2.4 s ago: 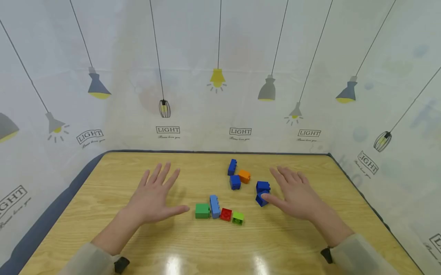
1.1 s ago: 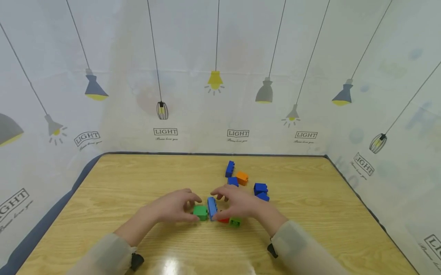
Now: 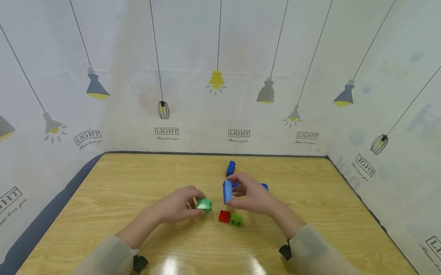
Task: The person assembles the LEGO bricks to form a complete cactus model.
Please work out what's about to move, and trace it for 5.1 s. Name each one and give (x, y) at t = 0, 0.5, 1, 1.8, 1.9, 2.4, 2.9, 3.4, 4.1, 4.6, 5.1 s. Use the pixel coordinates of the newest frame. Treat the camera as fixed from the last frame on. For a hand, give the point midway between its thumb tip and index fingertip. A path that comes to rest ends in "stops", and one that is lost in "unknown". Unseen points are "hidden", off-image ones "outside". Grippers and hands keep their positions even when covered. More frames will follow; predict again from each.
green square brick: (204, 205) (216, 202) (218, 201) (220, 199) (220, 199) (219, 203) (218, 203) (218, 203) (216, 204) stops
long light blue brick: (227, 192) (240, 191) (244, 187) (231, 191) (231, 191) (228, 194) (227, 194) (224, 190) (223, 193) stops
left hand: (207, 204) (218, 202) (222, 199) (224, 193) (224, 193) (224, 194) (223, 194) (219, 186) (221, 188) (221, 188) (220, 191)
right hand: (226, 188) (237, 190) (240, 182) (231, 191) (231, 192) (229, 195) (227, 195) (229, 190) (229, 194) (228, 194) (227, 197)

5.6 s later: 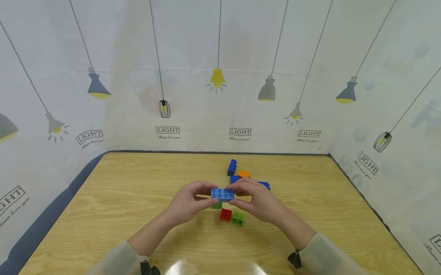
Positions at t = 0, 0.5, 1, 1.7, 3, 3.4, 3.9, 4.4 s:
green square brick: (216, 205) (211, 207) (208, 209) stops
long light blue brick: (223, 195) (216, 197) (213, 199) (213, 199) (213, 200) (213, 201) stops
lime green square brick: (238, 218) (238, 218) (238, 218) (237, 218) (225, 191) (212, 194) (207, 195) (207, 196)
left hand: (219, 191) (214, 194) (210, 196) stops
right hand: (228, 194) (236, 199) (238, 205) (236, 214) (225, 189) (214, 192) (209, 193) (208, 192)

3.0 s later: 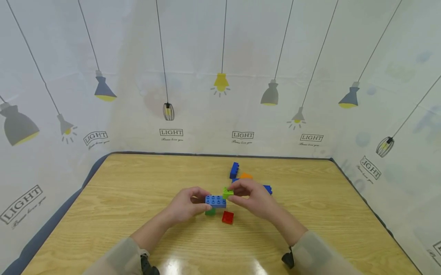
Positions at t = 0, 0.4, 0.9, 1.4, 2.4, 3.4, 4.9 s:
lime green square brick: (228, 193) (215, 196) (210, 197) (210, 197) (211, 197) (211, 197) hidden
right hand: (228, 192) (216, 194) (212, 195) (211, 194) (211, 194) (214, 192) (228, 213)

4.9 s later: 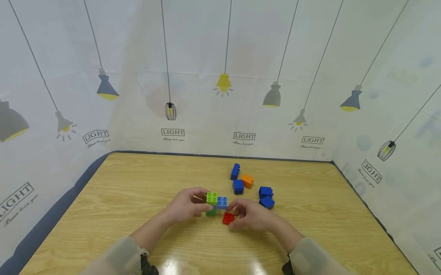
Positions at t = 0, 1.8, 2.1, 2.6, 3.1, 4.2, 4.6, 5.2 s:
red square brick: (228, 218) (242, 201) (242, 200) (243, 196) (240, 193) (228, 199) stops
right hand: (229, 214) (239, 197) (239, 196) (238, 191) (237, 192) (227, 195) stops

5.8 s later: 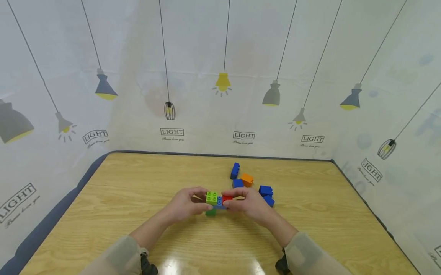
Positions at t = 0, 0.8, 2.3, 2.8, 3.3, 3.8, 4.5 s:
right hand: (224, 196) (238, 193) (249, 160) (238, 164) (233, 168) (234, 169) (236, 162)

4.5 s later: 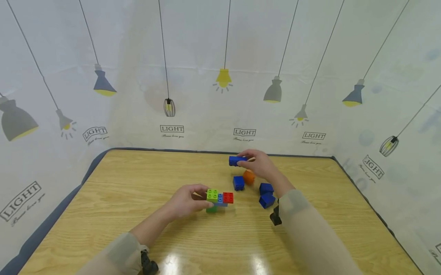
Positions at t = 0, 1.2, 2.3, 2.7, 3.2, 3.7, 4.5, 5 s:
green square brick: (211, 209) (212, 210) (221, 213) stops
long light blue brick: (219, 201) (220, 201) (230, 204) stops
lime green square brick: (212, 195) (213, 196) (223, 198) (223, 200) (222, 203) stops
red square brick: (228, 198) (229, 198) (238, 200) (238, 201) (237, 202) (235, 204) hidden hidden
long dark blue brick: (238, 161) (246, 177) (231, 182) (223, 187) (218, 195) stops
left hand: (214, 196) (214, 196) (223, 199) stops
right hand: (237, 159) (248, 171) (233, 180) (228, 185) (223, 191) stops

